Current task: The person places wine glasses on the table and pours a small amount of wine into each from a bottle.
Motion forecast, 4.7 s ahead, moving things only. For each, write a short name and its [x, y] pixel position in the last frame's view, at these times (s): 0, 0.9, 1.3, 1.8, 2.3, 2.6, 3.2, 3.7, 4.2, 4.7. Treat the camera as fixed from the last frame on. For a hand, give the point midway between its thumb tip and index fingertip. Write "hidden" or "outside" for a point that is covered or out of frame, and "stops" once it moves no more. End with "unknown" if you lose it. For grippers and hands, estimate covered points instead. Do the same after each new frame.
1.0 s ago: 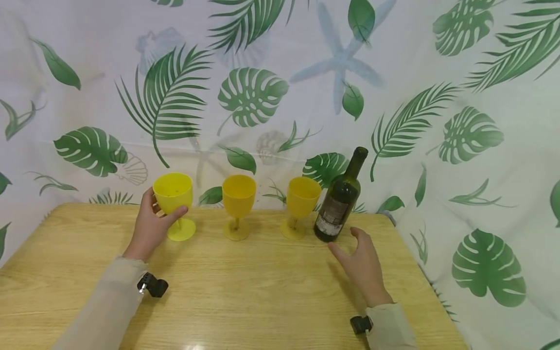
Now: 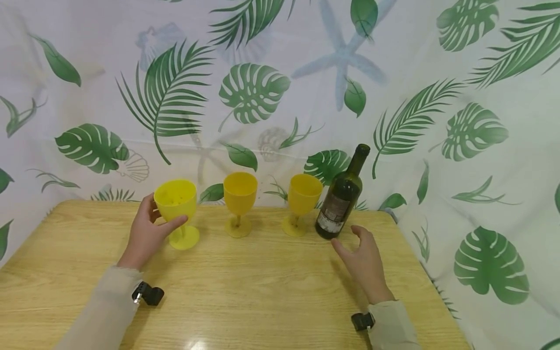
bright yellow plastic goblet: [178, 210] [184, 225] [186, 226] [186, 226] [194, 236] [195, 236] stops
dark green wine bottle: [341, 195] [341, 195] [341, 195] [341, 195] [342, 195] [342, 195] [343, 205] [344, 211] [344, 218] [344, 220]
left hand: [192, 201] [200, 214] [202, 215] [203, 211] [211, 221] stops
right hand: [346, 227] [344, 225] [343, 225] [357, 206] [348, 193] [346, 194] [347, 202] [348, 208] [347, 214] [347, 216]

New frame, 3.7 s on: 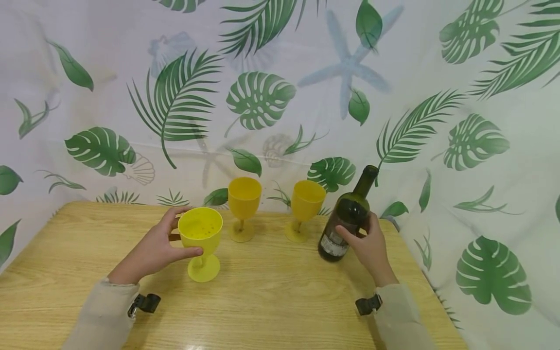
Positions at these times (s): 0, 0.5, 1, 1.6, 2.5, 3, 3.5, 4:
bright yellow plastic goblet: [201, 240] [202, 240] [203, 239] [204, 239] [210, 244] [213, 246] [215, 247] [217, 248]
dark green wine bottle: [347, 217] [347, 224] [347, 226] [346, 226] [346, 227] stops
left hand: [215, 224] [216, 224] [217, 223] [218, 220] [225, 224] [227, 226] [229, 227] [232, 228]
right hand: [350, 214] [350, 220] [350, 222] [350, 223] stops

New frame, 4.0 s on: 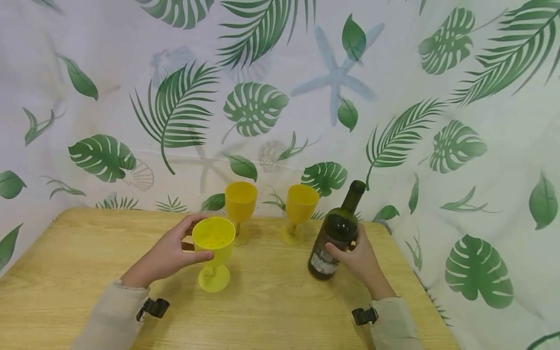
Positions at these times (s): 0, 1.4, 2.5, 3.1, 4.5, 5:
dark green wine bottle: [336, 231] [331, 235] [326, 237] [322, 238] [308, 243] [307, 239]
right hand: [340, 227] [330, 227] [324, 229] [320, 230] [307, 235] [307, 233]

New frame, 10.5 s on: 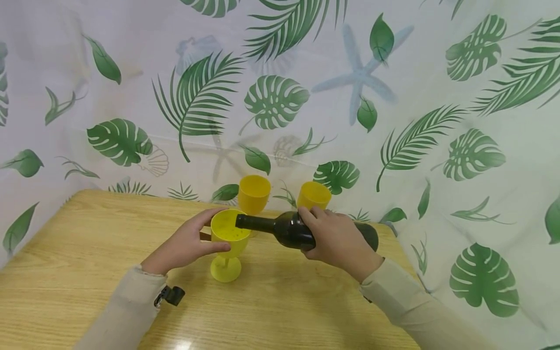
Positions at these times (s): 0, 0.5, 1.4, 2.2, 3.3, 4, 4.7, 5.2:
dark green wine bottle: [309, 232] [308, 231] [306, 227] [307, 228] [303, 227] [296, 226] stops
right hand: [309, 229] [308, 229] [306, 226] [308, 227] [303, 227] stops

